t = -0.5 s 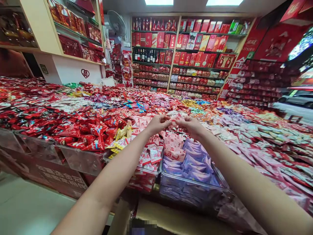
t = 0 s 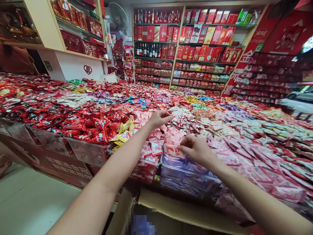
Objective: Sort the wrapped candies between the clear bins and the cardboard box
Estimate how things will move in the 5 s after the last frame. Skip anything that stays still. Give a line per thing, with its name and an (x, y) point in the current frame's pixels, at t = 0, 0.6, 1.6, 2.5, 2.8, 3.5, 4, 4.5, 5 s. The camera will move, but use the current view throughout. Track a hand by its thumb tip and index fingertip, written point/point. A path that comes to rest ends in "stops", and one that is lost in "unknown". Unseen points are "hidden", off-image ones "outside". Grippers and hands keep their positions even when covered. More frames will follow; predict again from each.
pink candy packet with red print: hidden hidden hidden hidden (170, 134) (173, 190) (177, 202) (162, 216) (164, 227)
left hand: (175, 118)/(172, 119) (172, 114)/(171, 116) (165, 94)/(167, 95) (159, 158)/(159, 148) (160, 155)/(158, 143) (175, 191)/(165, 175) (178, 203)/(170, 181) (161, 219)/(160, 207) (163, 229)/(161, 210)
right hand: (181, 147)/(184, 147) (173, 144)/(173, 145) (149, 154)/(149, 150) (160, 139)/(160, 133) (173, 141)/(174, 133) (182, 201)/(176, 196) (187, 190)/(186, 188) (182, 146)/(183, 138) (173, 144)/(169, 148)

